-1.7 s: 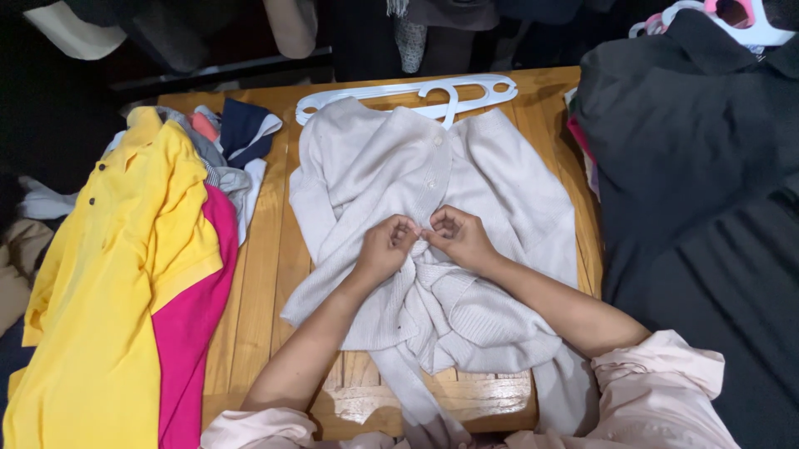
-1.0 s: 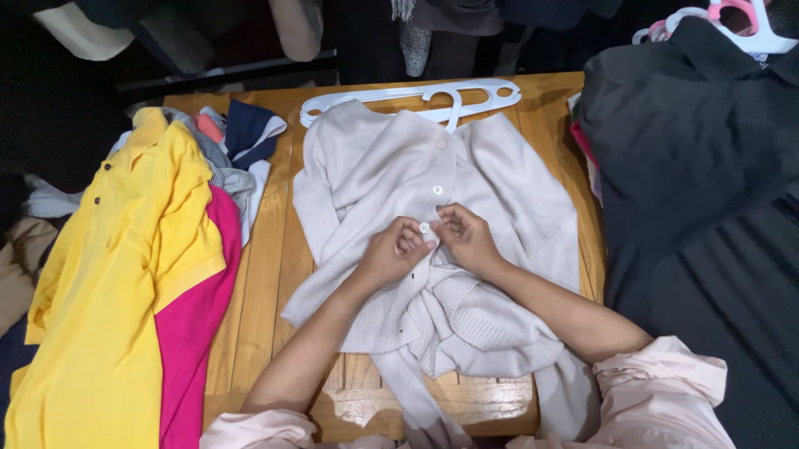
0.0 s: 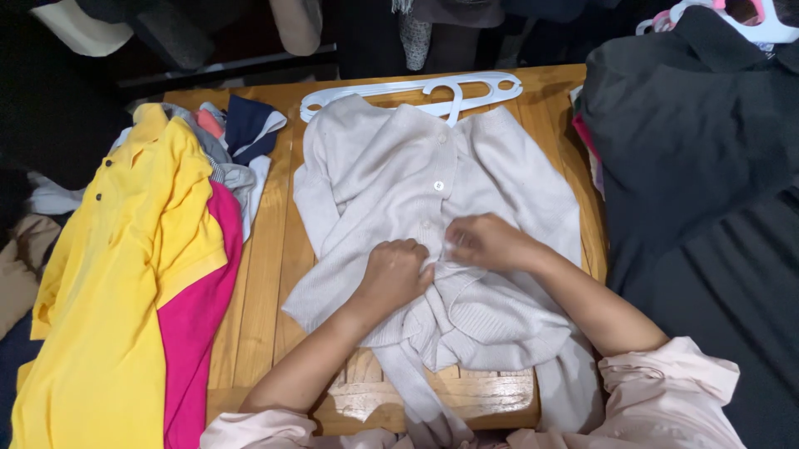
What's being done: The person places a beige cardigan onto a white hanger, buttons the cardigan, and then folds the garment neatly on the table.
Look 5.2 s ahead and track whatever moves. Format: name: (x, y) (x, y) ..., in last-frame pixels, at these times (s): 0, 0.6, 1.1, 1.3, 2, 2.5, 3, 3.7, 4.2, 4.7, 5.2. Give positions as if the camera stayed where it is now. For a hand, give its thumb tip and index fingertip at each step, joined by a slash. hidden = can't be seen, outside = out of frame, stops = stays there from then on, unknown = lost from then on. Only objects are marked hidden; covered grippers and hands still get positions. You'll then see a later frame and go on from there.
beige cardigan: (436, 212) (435, 214) (434, 220) (432, 220) (432, 226) (434, 221) (432, 223) (431, 222) (442, 230) stops
left hand: (434, 267)/(424, 257) (395, 234)/(399, 238) (374, 286)/(393, 271) (360, 290)/(375, 255) (370, 295)/(367, 277) (403, 275)/(400, 268) (391, 269)/(399, 272) (408, 266)/(406, 263) (468, 232)/(458, 200) (461, 239)/(461, 224) (457, 233)/(455, 227)
right hand: (450, 252)/(449, 239) (458, 285)/(449, 266) (457, 328)/(444, 311) (452, 331)/(447, 311) (427, 294)/(419, 288) (409, 293)/(407, 282) (410, 275)/(410, 264) (420, 263)/(425, 253) (478, 176)/(484, 167) (480, 239)/(481, 236) (468, 244)/(469, 240)

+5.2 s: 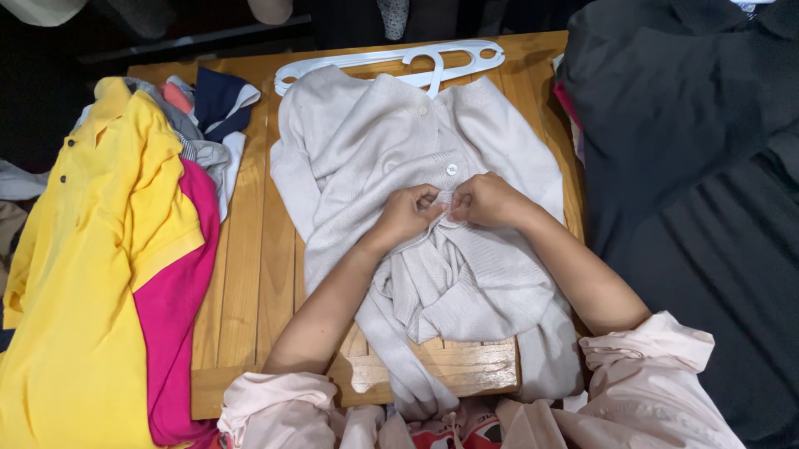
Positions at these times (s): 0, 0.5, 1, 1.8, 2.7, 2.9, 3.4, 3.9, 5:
beige cardigan: (433, 203) (432, 204) (432, 206) (434, 209) (434, 209) (432, 206) (431, 212) (424, 217) (416, 235)
left hand: (443, 207)/(440, 201) (434, 180)/(435, 180) (435, 184)/(432, 175) (435, 190)/(433, 188) (435, 187)/(432, 185) (431, 180)/(429, 177) (429, 197)/(433, 166) (389, 313)/(400, 294) (327, 145)/(319, 133)
right hand: (453, 218)/(455, 214) (451, 188)/(445, 179) (444, 181)/(443, 172) (438, 188)/(445, 180) (439, 189)/(450, 182) (442, 184)/(452, 178) (448, 186)/(453, 157) (531, 277)/(504, 279) (486, 121)/(488, 106)

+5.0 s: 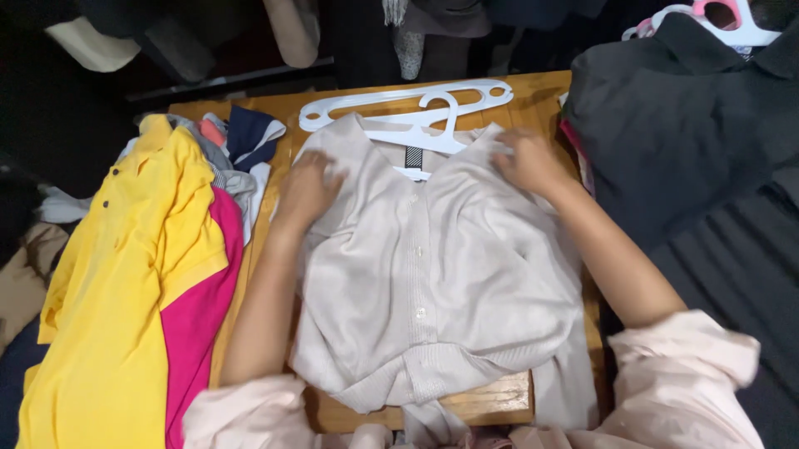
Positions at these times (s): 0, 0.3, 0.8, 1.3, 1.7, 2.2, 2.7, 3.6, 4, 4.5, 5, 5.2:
beige cardigan: (427, 262) (428, 266) (426, 263) (426, 264) (425, 264) (426, 256) (424, 261) (423, 259) (414, 247) (377, 247) (365, 250) (365, 243)
white plastic hanger: (434, 141) (430, 145) (422, 122) (428, 137) (433, 112) (425, 108) (422, 114) (434, 91) (353, 67) (230, 75) (237, 152) (239, 158)
left hand: (344, 176)/(337, 166) (385, 156)/(363, 138) (342, 130)/(336, 120) (339, 138)/(344, 137) (366, 129)/(353, 101) (344, 133)/(306, 135) (329, 135)/(297, 141) (338, 128)/(315, 112) (273, 82)/(234, 75) (173, 126)/(141, 157) (208, 178)/(188, 167) (395, 272)/(401, 240)
right hand: (494, 155)/(496, 141) (444, 163)/(450, 141) (449, 135)/(448, 111) (457, 143)/(453, 122) (457, 119)/(462, 95) (529, 106)/(513, 72) (534, 115)/(536, 84) (552, 84)/(565, 72) (530, 146)/(542, 115) (535, 150)/(542, 142) (551, 212)/(571, 205) (575, 175)/(579, 174)

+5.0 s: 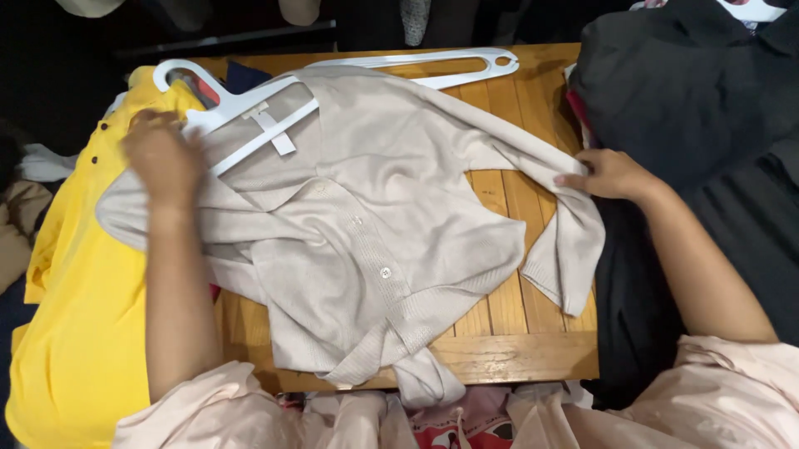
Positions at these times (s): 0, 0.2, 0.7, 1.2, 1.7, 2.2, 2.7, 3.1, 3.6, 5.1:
beige cardigan: (368, 215) (366, 209) (363, 211) (366, 207) (353, 212) (373, 204) (348, 203) (363, 223) (364, 229) (332, 206)
white plastic hanger: (237, 106) (241, 111) (241, 111) (241, 111) (241, 111) (241, 111) (241, 111) (241, 111) (241, 111) (170, 110)
left hand: (206, 134)/(184, 121) (400, 235)/(405, 204) (493, 310)/(511, 263) (511, 242)/(495, 235) (640, 123)/(638, 118) (695, 134)/(681, 103) (583, 75)/(601, 44) (281, 62)/(276, 49) (192, 179)/(168, 154) (170, 147)/(138, 157)
right hand: (555, 182)/(573, 176) (581, 145)/(585, 144) (620, 111)/(633, 115) (652, 150)/(647, 153) (663, 139)/(661, 135) (744, 121)/(752, 132) (609, 91)/(601, 100) (475, 107)/(476, 108) (431, 126)/(428, 103) (463, 172)/(481, 155)

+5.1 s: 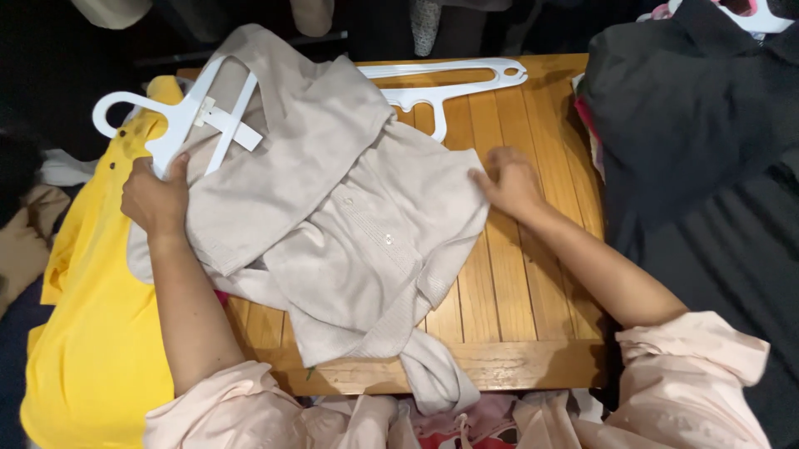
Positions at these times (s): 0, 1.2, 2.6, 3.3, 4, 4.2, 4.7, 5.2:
beige cardigan: (340, 212) (345, 210) (344, 209) (356, 215) (368, 215) (433, 212) (675, 194) (715, 196)
white plastic hanger: (185, 118) (208, 119) (208, 119) (209, 117) (208, 87) (287, 48) outside outside
left hand: (183, 154)/(152, 164) (472, 202)/(475, 162) (409, 189)/(416, 182) (213, 142)/(184, 125) (193, 145)/(155, 120) (253, 110)/(223, 82) outside (664, 17)/outside
right hand: (468, 180)/(486, 164) (475, 177)/(478, 165) (558, 205)/(554, 185) (528, 229)/(541, 223) (581, 158)/(582, 154) (685, 170)/(684, 164) outside outside

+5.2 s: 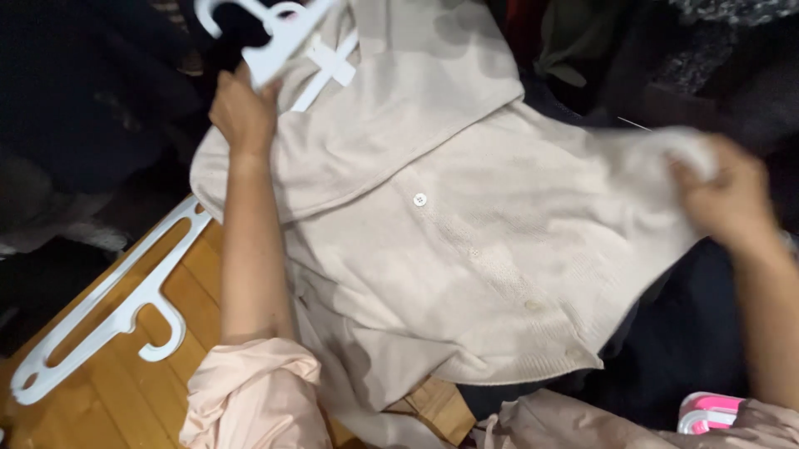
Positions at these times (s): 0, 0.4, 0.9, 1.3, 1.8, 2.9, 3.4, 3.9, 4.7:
beige cardigan: (421, 206) (421, 204) (433, 204) (432, 206) (426, 216) (415, 231) (435, 194) (466, 190) (457, 206)
white plastic hanger: (287, 40) (289, 61) (293, 99) stops
left hand: (275, 83)/(251, 67) (264, 106)/(243, 96) (238, 194)/(225, 177) (195, 334)/(176, 308) (249, 395)/(256, 365) (252, 376)/(256, 384) (246, 310)/(240, 313) (278, 136)/(274, 139) (319, 229)/(318, 221)
right hand: (671, 159)/(682, 149) (611, 190)/(616, 169) (620, 168)/(624, 146) (324, 281)/(327, 253) (292, 347)/(289, 332) (321, 377)/(332, 366) (477, 33)/(471, 39) (653, 11)/(665, 31) (512, 204)/(516, 188)

